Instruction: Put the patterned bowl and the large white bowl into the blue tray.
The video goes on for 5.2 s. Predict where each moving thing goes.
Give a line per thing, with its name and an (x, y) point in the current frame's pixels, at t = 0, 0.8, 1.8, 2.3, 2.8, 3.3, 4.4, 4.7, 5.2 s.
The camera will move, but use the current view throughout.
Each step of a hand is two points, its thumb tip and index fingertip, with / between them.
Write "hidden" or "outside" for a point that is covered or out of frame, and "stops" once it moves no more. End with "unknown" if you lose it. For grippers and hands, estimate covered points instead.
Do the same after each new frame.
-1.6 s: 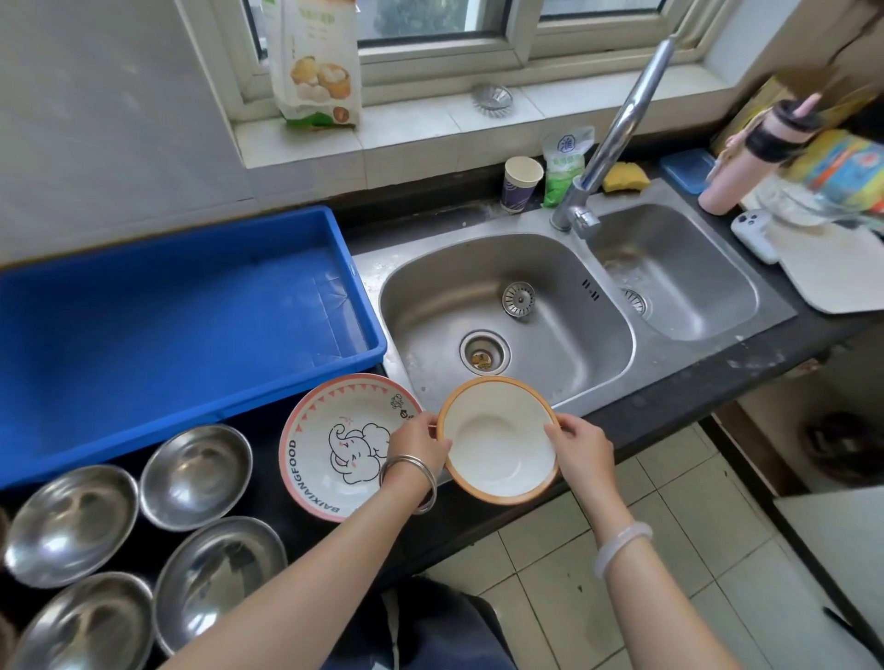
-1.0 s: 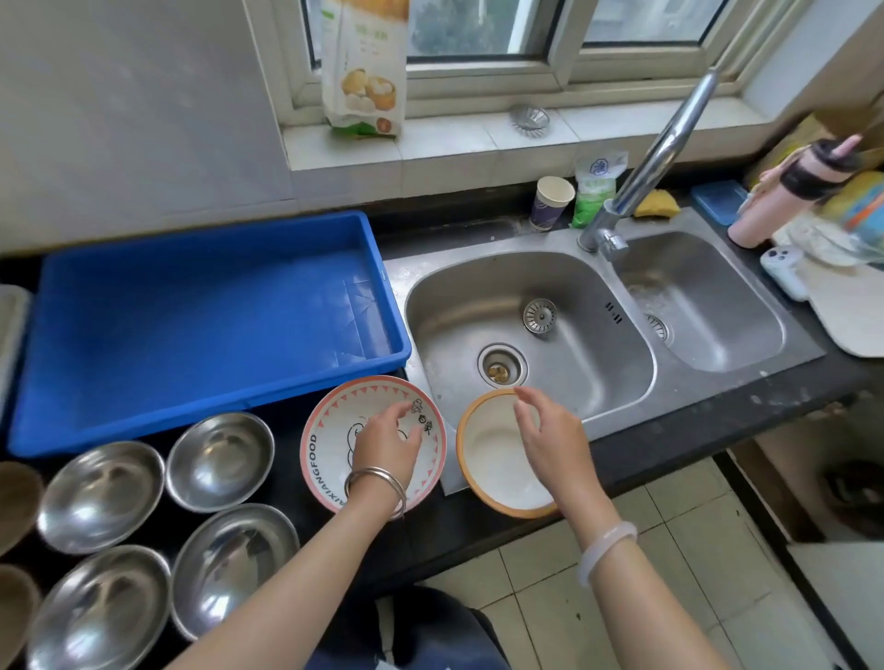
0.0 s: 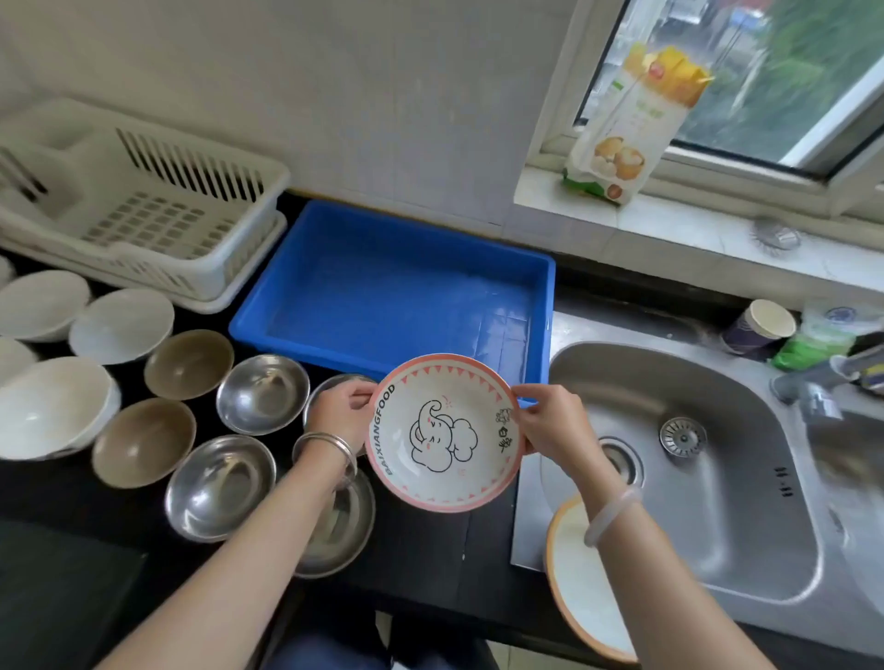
red-rimmed bowl with elephant pattern: (445, 432) (353, 284) (339, 261) (340, 253) (336, 275) stops
large white bowl with orange rim: (591, 580) (591, 580) (591, 580) (591, 580) (591, 580) (604, 566) (418, 313) (354, 243) (340, 243)
left hand: (384, 399)/(386, 393) (306, 297)/(314, 283) (309, 290)/(311, 280) (309, 283)/(309, 272) (364, 321)/(366, 310) (559, 507)/(560, 473) (362, 303)/(364, 300) (307, 251)/(309, 240) (296, 254)/(298, 242)
right hand: (518, 410)/(495, 402) (406, 295)/(409, 284) (381, 284)/(392, 281) (381, 274)/(389, 272) (423, 311)/(412, 313) (650, 544)/(650, 513) (474, 316)/(474, 314) (402, 243)/(399, 242) (387, 243)/(382, 240)

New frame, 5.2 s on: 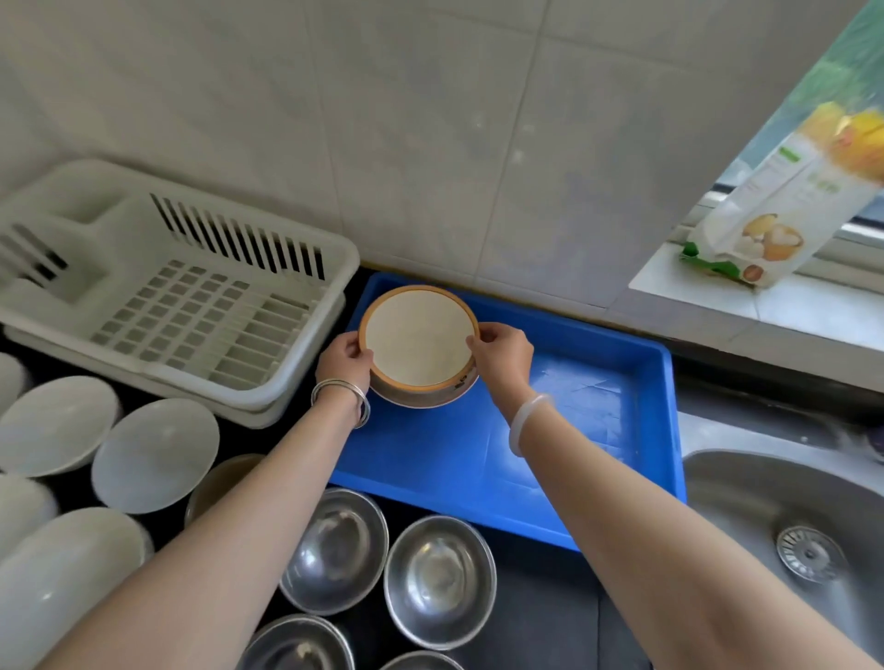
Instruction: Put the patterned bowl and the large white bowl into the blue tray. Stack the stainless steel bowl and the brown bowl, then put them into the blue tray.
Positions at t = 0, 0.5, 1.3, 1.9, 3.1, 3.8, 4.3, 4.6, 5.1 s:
stainless steel bowl: (441, 582) (441, 582) (441, 582) (473, 596) (474, 618) (501, 559) (541, 410) (537, 394) (529, 364)
stainless steel bowl: (421, 662) (421, 662) (421, 662) outside (470, 614) (497, 557) (538, 416) (534, 400) (528, 371)
left hand: (365, 352)/(365, 334) (372, 354)/(368, 335) outside/(382, 642) (381, 662)/(400, 654) (420, 625)/(415, 586) (444, 547)/(446, 544) (505, 421)/(503, 409) (507, 405)/(501, 387) (508, 391)/(503, 382)
right hand: (474, 338)/(466, 330) (477, 341)/(472, 332) (501, 584)/(497, 576) (523, 614)/(507, 615) (521, 610)/(525, 606) (555, 538)/(554, 548) (585, 410)/(573, 411) (578, 394)/(567, 395) (571, 372)/(563, 372)

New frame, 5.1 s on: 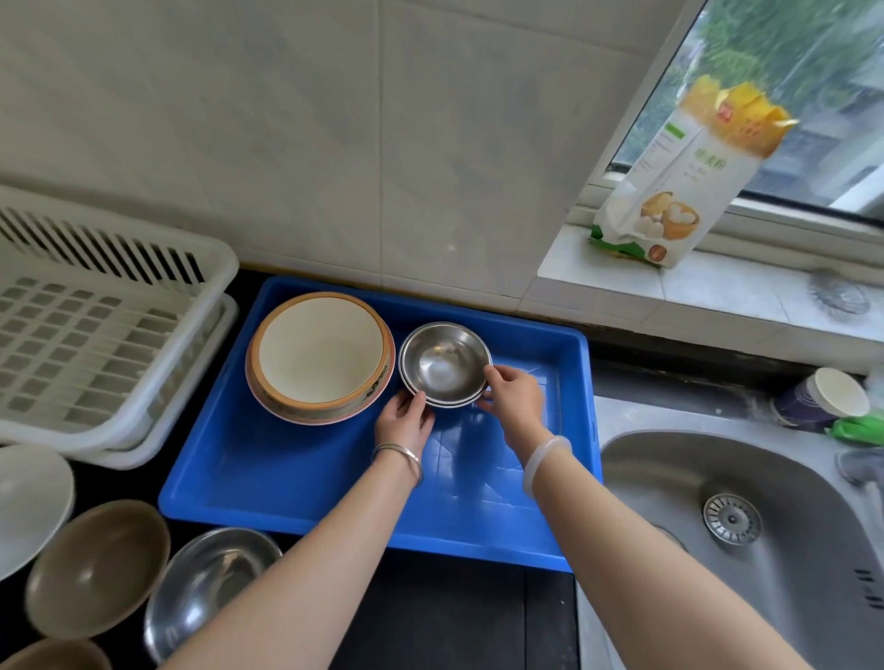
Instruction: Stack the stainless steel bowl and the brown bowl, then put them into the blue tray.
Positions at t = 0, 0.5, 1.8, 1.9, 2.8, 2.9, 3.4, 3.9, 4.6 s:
stainless steel bowl: (207, 587) (207, 587) (219, 644) (221, 665) outside outside (410, 446) (449, 354) (445, 354)
stainless steel bowl: hidden hidden outside outside outside outside (413, 452) (449, 362) (445, 363)
left hand: (422, 395)/(419, 385) (413, 393)/(404, 384) outside outside outside/(223, 668) outside/(220, 654) (356, 453)/(357, 436) (418, 376)/(413, 364) (428, 382)/(401, 364)
right hand: (488, 368)/(481, 368) (496, 371)/(480, 373) (305, 633)/(273, 651) (306, 650)/(275, 665) (323, 658)/(322, 627) (329, 646)/(324, 618) (467, 441)/(462, 433) (495, 352)/(486, 347) (486, 344)/(476, 346)

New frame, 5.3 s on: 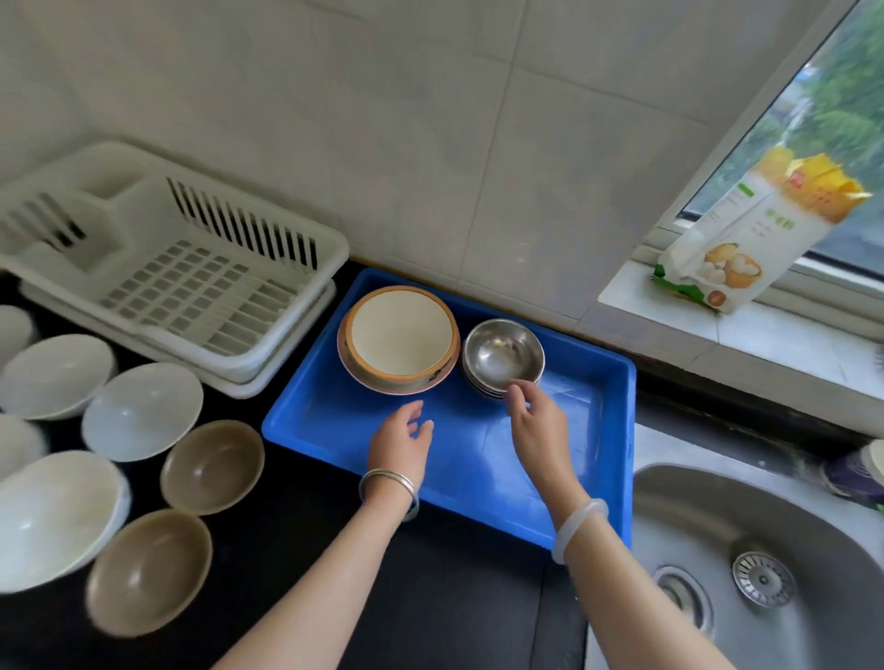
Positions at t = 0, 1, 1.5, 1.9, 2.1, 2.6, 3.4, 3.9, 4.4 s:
brown bowl: (213, 467) (209, 470) (146, 571) (160, 564) (184, 542) (453, 437) (570, 410) (574, 388) (572, 386)
brown bowl: (149, 572) (166, 561) (160, 573) (171, 567) (193, 546) (455, 440) (567, 416) (571, 393) (572, 393)
left hand: (426, 419)/(419, 400) (120, 615)/(89, 587) (94, 600)/(108, 583) (110, 610)/(110, 585) (124, 582)/(127, 554) (415, 456)/(412, 440) (547, 428)/(551, 416) (554, 410)/(557, 397) (552, 417)/(545, 402)
right hand: (513, 388)/(496, 392) (263, 471)/(242, 472) (201, 543)/(190, 554) (205, 544)/(209, 519) (228, 529)/(230, 504) (494, 459)/(483, 445) (589, 444)/(585, 432) (594, 422)/(585, 408) (594, 424)/(583, 418)

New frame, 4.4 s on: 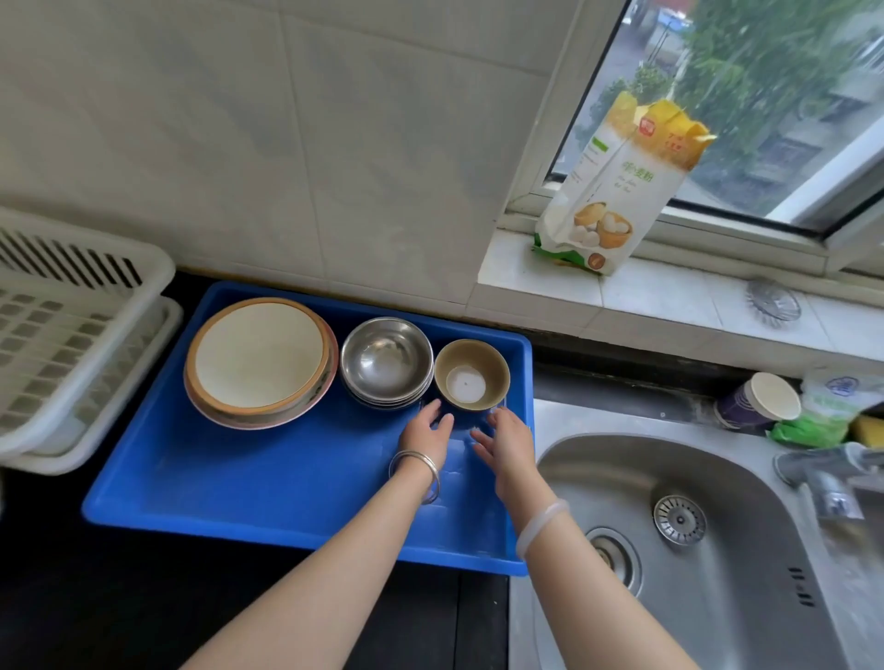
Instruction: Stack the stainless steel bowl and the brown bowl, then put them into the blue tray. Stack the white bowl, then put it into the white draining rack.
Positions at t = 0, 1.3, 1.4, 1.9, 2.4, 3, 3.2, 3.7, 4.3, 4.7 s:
left hand: (448, 416)/(443, 399) outside outside outside outside outside outside outside outside outside
right hand: (492, 414)/(482, 409) outside outside outside outside outside outside outside outside outside/(7, 277)

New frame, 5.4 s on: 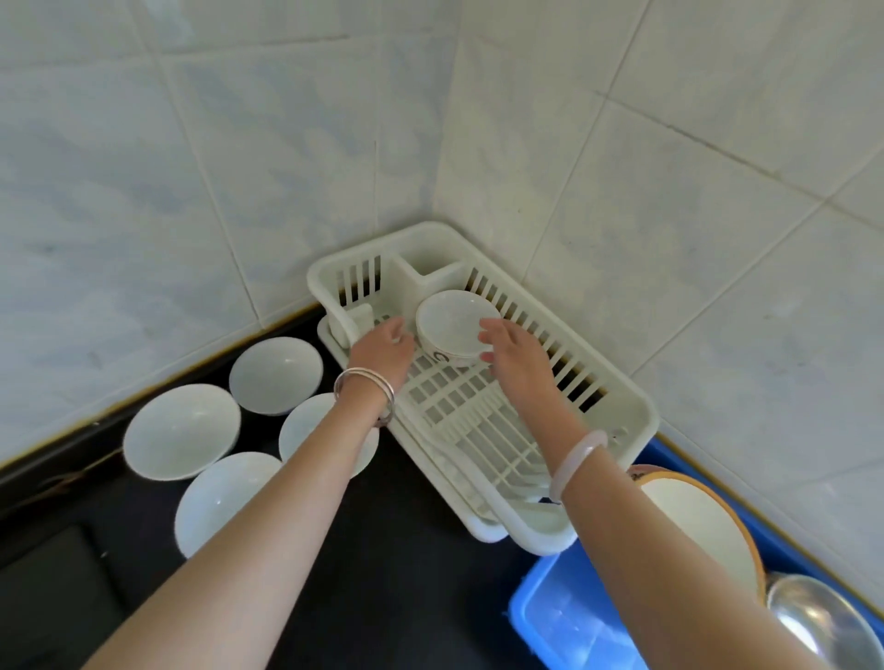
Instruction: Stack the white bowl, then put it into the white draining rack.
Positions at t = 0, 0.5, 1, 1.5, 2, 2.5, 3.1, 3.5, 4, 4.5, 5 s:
white ceramic bowl: (221, 500) (221, 500) (243, 507) (238, 515) (243, 515) (323, 425) (524, 392) (527, 404) (529, 404) (537, 404) (537, 404)
white ceramic bowl: (318, 431) (318, 431) (328, 431) (236, 506) (242, 505) (321, 412) (526, 378) (530, 391) (533, 390) stops
left hand: (407, 328)/(408, 314) (238, 526)/(216, 480) (202, 543)/(193, 504) (167, 528)/(183, 509) (190, 538)/(188, 508) (263, 431)/(251, 405) (481, 381)/(492, 363) (492, 398)/(491, 379) (500, 391)/(502, 384) (363, 379)/(358, 356) (165, 469)/(115, 439)
right hand: (490, 318)/(478, 317) (368, 467)/(392, 451) (363, 453)/(357, 431) (291, 493)/(284, 504) (286, 497)/(293, 471) (372, 416)/(371, 390) (565, 353)/(553, 377) (558, 357)/(556, 382) (557, 371)/(564, 387) (426, 348)/(415, 353) (303, 388)/(312, 403)

